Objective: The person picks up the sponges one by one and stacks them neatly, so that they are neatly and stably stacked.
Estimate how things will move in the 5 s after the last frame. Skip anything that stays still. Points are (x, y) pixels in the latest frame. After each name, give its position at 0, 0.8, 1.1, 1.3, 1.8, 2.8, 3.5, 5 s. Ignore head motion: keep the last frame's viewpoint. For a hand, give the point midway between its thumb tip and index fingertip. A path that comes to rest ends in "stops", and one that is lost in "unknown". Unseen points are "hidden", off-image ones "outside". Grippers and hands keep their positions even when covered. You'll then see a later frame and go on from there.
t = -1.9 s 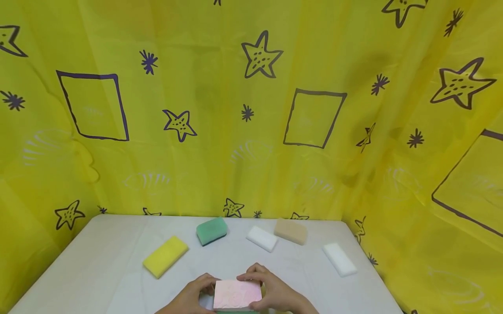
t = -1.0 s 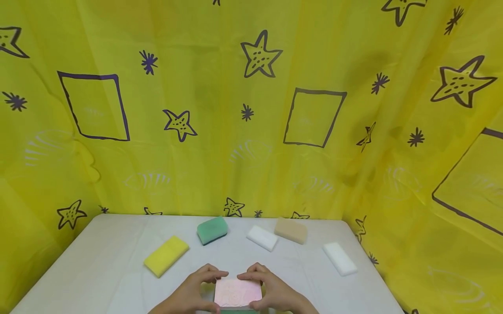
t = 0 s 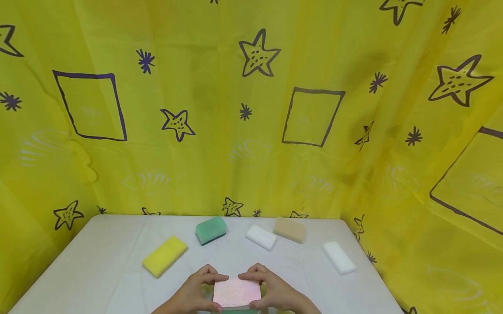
right hand: (246, 292) (282, 261) (314, 246) (333, 243) (352, 250) (345, 258) (345, 258) (339, 253)

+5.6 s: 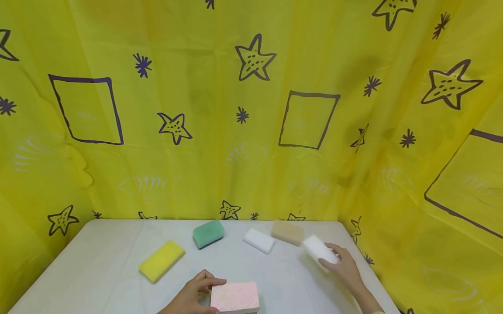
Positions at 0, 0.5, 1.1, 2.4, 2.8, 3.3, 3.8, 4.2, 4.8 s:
white sponge: (320, 252) (309, 253) (294, 258) (266, 273) (258, 276) (249, 282) (243, 287) (239, 289) (237, 291)
right hand: (327, 254) (314, 255) (298, 259) (272, 273) (264, 278) (254, 283) (248, 287) (245, 289) (242, 291)

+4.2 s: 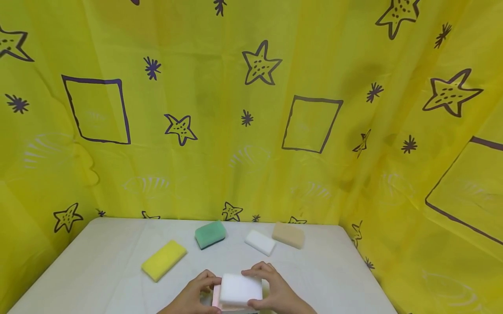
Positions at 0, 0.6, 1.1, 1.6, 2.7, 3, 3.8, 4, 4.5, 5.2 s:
right hand: (247, 289) (244, 291) (244, 291) (243, 292) (244, 293) (245, 293) (256, 275) (264, 263) (275, 249) (271, 246)

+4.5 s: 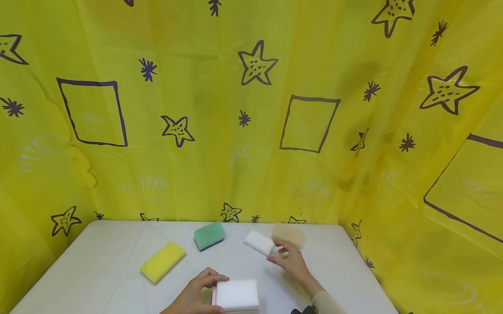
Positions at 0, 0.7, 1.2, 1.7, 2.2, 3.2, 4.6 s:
white sponge: (259, 242) (259, 242) (259, 242) (259, 243) (258, 244) (262, 251) (258, 261)
right hand: (274, 249) (270, 247) (269, 248) (269, 248) (269, 248) (273, 257) (269, 265)

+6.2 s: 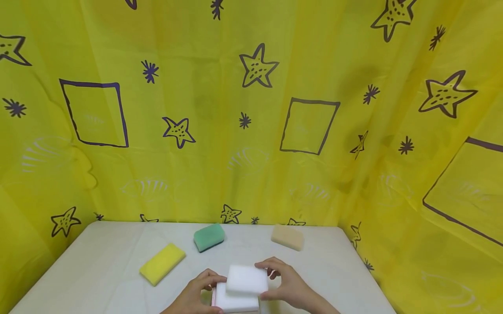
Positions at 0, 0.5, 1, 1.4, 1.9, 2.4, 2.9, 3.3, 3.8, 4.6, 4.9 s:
white sponge: (247, 280) (243, 287) (241, 289) stops
right hand: (260, 282) (255, 288) (254, 289) (252, 290) (252, 291) (252, 291) (252, 291) (268, 261) (296, 234) stops

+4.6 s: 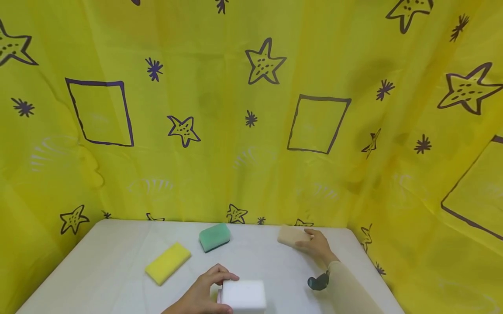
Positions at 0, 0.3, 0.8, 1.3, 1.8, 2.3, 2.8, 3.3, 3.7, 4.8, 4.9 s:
beige sponge: (294, 237) (294, 237) (294, 237) (295, 238) (294, 238) (294, 241) (291, 245) (288, 248) (286, 250) (282, 254) (282, 254)
right hand: (305, 237) (305, 238) (306, 240) (305, 240) (305, 240) (304, 242) (301, 246) (298, 248) (297, 249) (294, 254) (293, 254)

